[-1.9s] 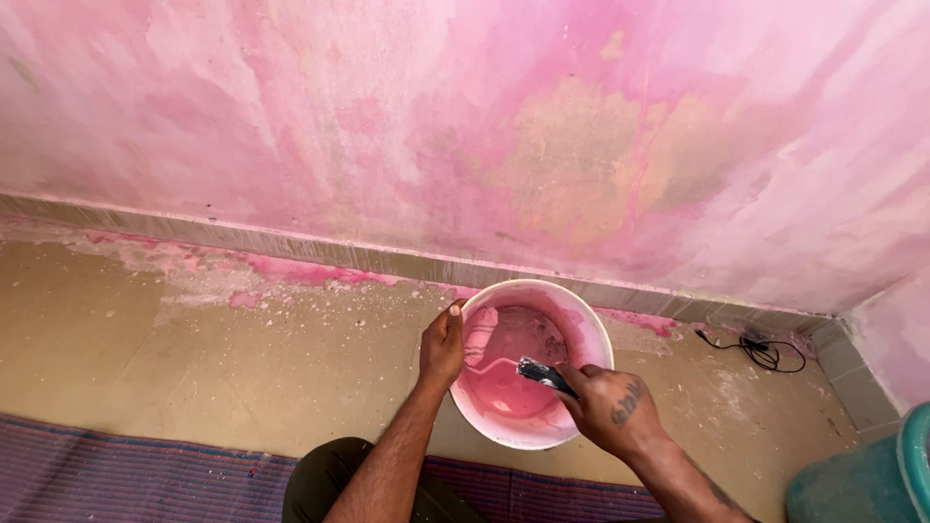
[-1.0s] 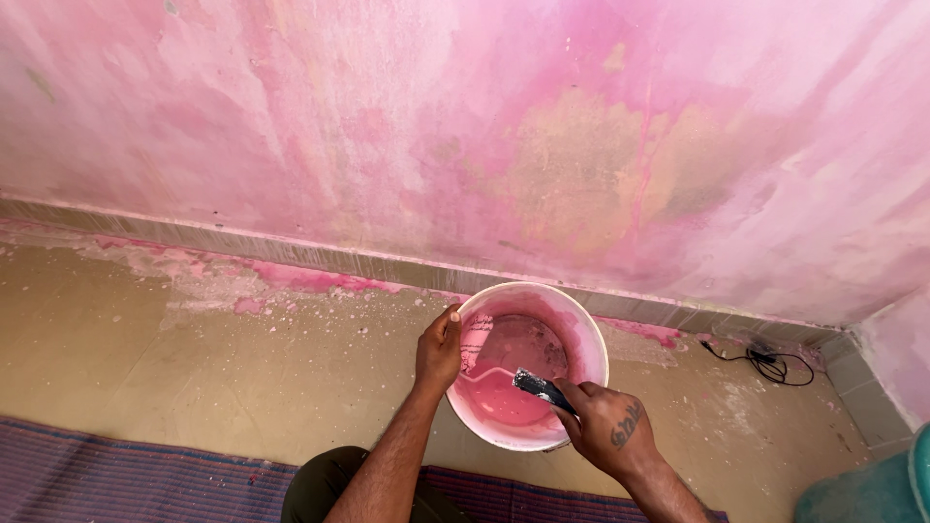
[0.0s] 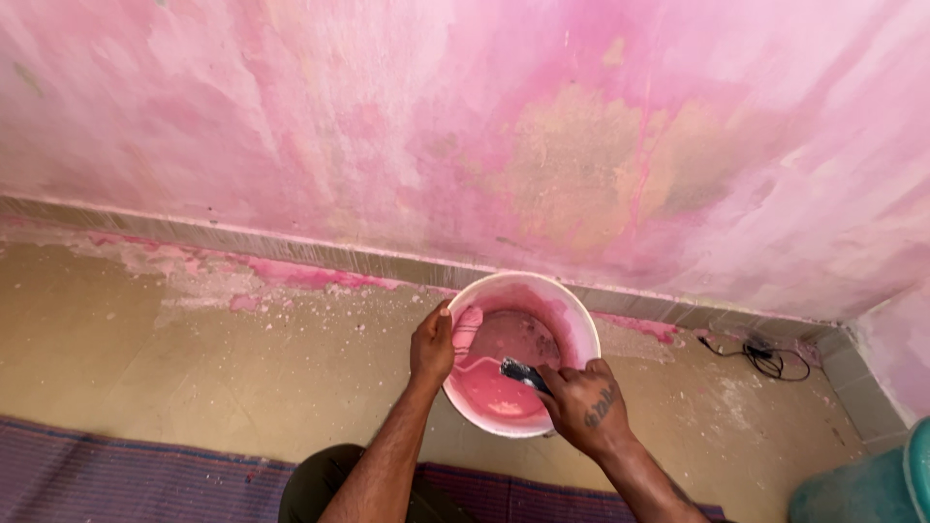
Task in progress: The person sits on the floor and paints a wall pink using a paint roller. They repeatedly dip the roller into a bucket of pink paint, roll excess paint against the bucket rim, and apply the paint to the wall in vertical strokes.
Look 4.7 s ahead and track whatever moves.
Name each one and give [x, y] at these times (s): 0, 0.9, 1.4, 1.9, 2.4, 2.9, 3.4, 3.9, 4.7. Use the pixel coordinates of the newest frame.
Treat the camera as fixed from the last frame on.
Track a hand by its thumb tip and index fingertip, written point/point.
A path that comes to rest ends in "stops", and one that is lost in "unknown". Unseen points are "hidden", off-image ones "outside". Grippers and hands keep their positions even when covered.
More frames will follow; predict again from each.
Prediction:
small paint roller with black handle: [494, 360] [497, 363] [498, 362] [495, 356] [497, 353] [503, 358] [499, 356] [506, 346] [496, 357]
left hand: [446, 310]/[455, 301] [451, 310]/[458, 300] [452, 307]/[458, 299] [463, 303]/[455, 295] [466, 299]/[439, 286] [454, 300]/[460, 304] [462, 304]/[474, 306] [455, 304]/[464, 307] [454, 307]/[467, 312]
right hand: [538, 394]/[539, 368] [540, 395]/[543, 371] [542, 396]/[541, 368] [538, 387]/[541, 364] [538, 385]/[541, 363] [547, 394]/[548, 365] [533, 375]/[540, 367] [552, 378]/[558, 360] [528, 377]/[534, 361]

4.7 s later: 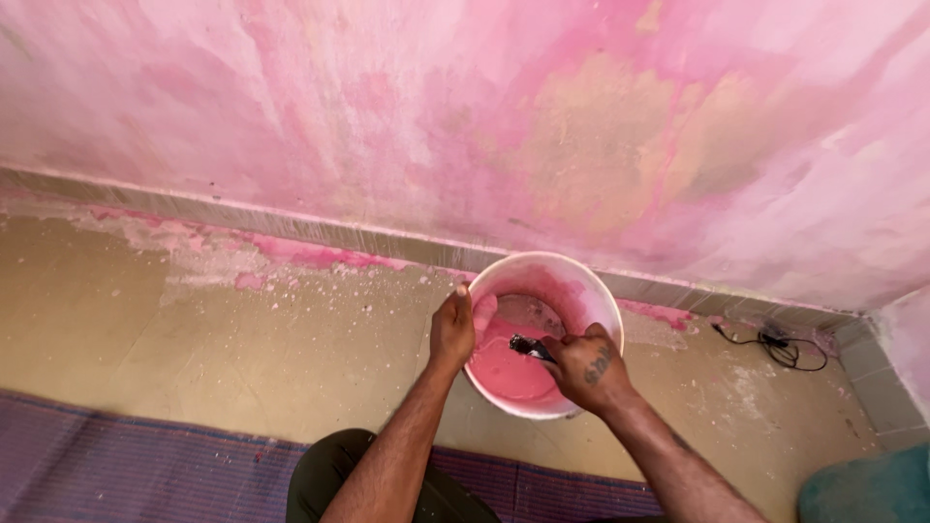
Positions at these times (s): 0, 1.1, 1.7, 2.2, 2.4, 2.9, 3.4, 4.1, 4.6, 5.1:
small paint roller with black handle: [506, 341] [528, 372] [520, 364] [531, 348] [527, 345] [517, 346] [512, 337] stops
white bucket of pink paint: [542, 336] [545, 345] [553, 352] [549, 345] [548, 343] [557, 354] [542, 337] [546, 342] [542, 332] [550, 336]
left hand: [464, 289]/[476, 294] [464, 287]/[483, 287] [478, 291]/[492, 288] [470, 288]/[487, 291] [468, 287]/[482, 288] [482, 295]/[495, 290] [464, 287]/[477, 285] [470, 286]/[485, 283] [459, 280]/[467, 279] [467, 287]/[484, 293]
right hand: [537, 362]/[544, 346] [588, 381]/[578, 361] [568, 374]/[566, 363] [581, 387]/[583, 372] [576, 391]/[576, 357] [552, 381]/[556, 356] [561, 383]/[561, 354] [554, 380]/[555, 354] [564, 384]/[571, 353] [545, 372]/[550, 352]

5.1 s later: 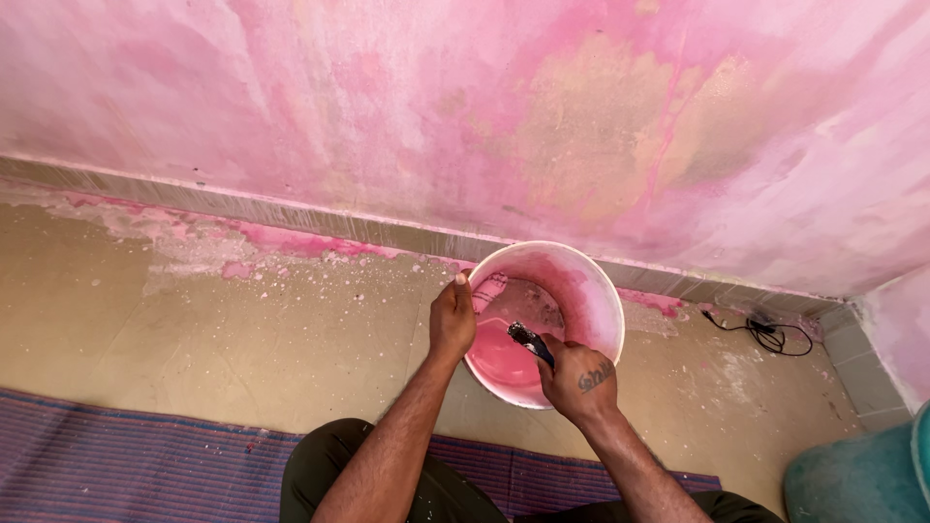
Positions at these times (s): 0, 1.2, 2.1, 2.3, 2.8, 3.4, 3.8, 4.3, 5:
small paint roller with black handle: [506, 324] [559, 236] outside outside [659, 46] [681, 187] [521, 143] [630, 175] [683, 218]
white bucket of pink paint: [543, 324] [520, 303] [514, 303] stops
left hand: [461, 275]/[477, 281] [466, 278]/[461, 265] [460, 276]/[454, 262] stops
right hand: [539, 359]/[544, 340] [575, 319]/[600, 288] [682, 67]/[727, 20] outside [657, 134]/[685, 95] [708, 246]/[725, 211] [574, 188]/[567, 154] [679, 225]/[679, 193] [730, 268]/[738, 238]

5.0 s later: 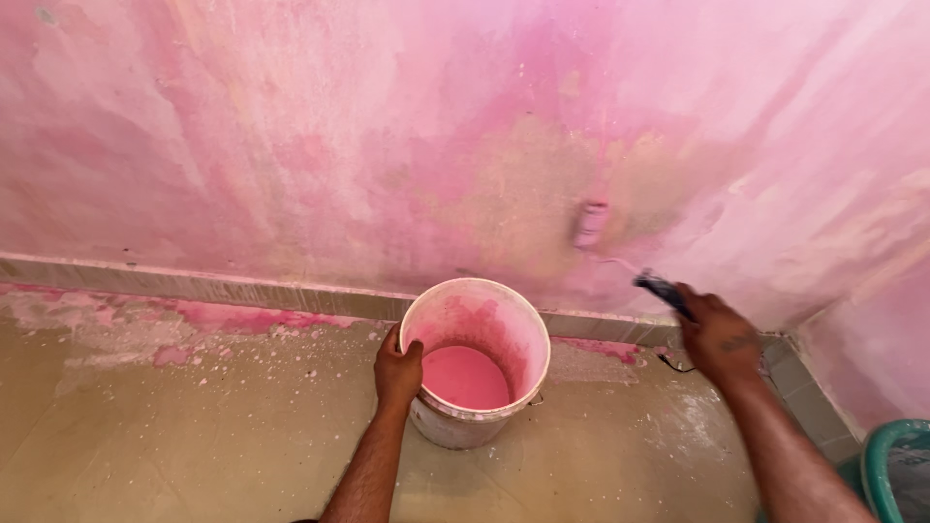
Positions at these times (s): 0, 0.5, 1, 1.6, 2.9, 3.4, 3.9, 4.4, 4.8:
small paint roller with black handle: [628, 267] [489, 261] [647, 268] [634, 253] [645, 254] [650, 76] outside [564, 250] [534, 274]
white bucket of pink paint: [472, 362] [477, 361] [473, 362] [474, 360] [470, 361] [479, 367] [503, 375] [497, 375] [494, 377]
left hand: [418, 341]/[409, 322] [423, 342]/[411, 322] [418, 340]/[409, 321] [418, 341]/[409, 320] [414, 343]/[406, 320] [418, 346]/[412, 327] [447, 359]/[432, 334] [451, 359]/[430, 323] [525, 326]/[525, 332]
right hand: [676, 312]/[679, 283] [539, 288]/[530, 263] [698, 311]/[697, 280] [649, 309]/[660, 295] [656, 313]/[683, 309] [631, 176]/[672, 136] [677, 49]/outside [553, 314]/[576, 288] [523, 348]/[547, 319]

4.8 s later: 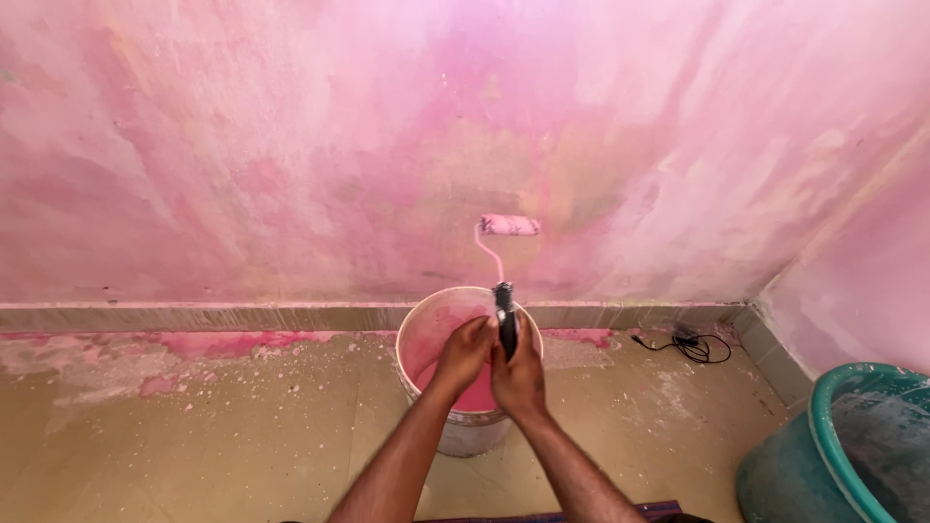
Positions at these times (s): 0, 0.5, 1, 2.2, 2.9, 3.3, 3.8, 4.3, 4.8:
small paint roller with black handle: [500, 270] [430, 260] [490, 206] [419, 241] [583, 231] [417, 236] [301, 248] [518, 186] [511, 152]
left hand: [497, 321]/[499, 327] [436, 287]/[433, 304] [492, 248]/[478, 249] [389, 270]/[367, 267] [547, 254]/[528, 249] [377, 263]/[365, 258] [268, 281]/[259, 293] [482, 220]/[468, 221] [469, 186]/[448, 175]
right hand: [496, 342]/[517, 312] [447, 354]/[476, 316] [445, 362]/[454, 365] [446, 361]/[456, 372] [437, 374]/[449, 381] [454, 361]/[464, 371] [468, 361]/[481, 377] [457, 363]/[468, 374] [456, 364]/[468, 375]

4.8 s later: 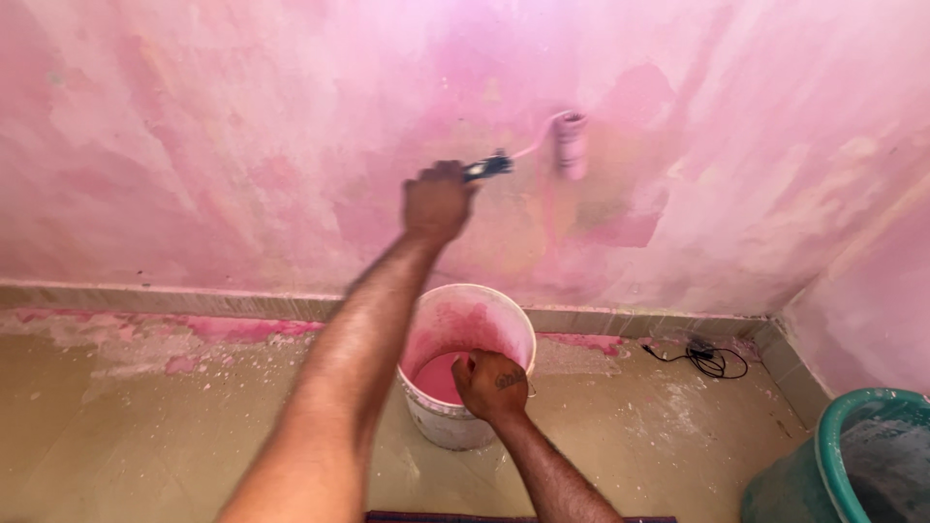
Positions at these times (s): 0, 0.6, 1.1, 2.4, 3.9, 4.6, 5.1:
small paint roller with black handle: [522, 154] [321, 229] [330, 78] [369, 315] outside [350, 285] [364, 303]
white bucket of pink paint: [466, 366] [474, 362] [471, 364] [486, 361] stops
left hand: [478, 187]/[458, 175] [313, 274]/[307, 292] [334, 140]/[325, 154] [370, 342]/[362, 362] outside [361, 309]/[349, 314] [373, 331]/[363, 339]
right hand: [458, 362]/[471, 375] [472, 352]/[486, 371] [468, 355]/[479, 369] [489, 360]/[507, 381] [483, 358]/[501, 378] [487, 359]/[505, 377] [491, 358]/[510, 375]

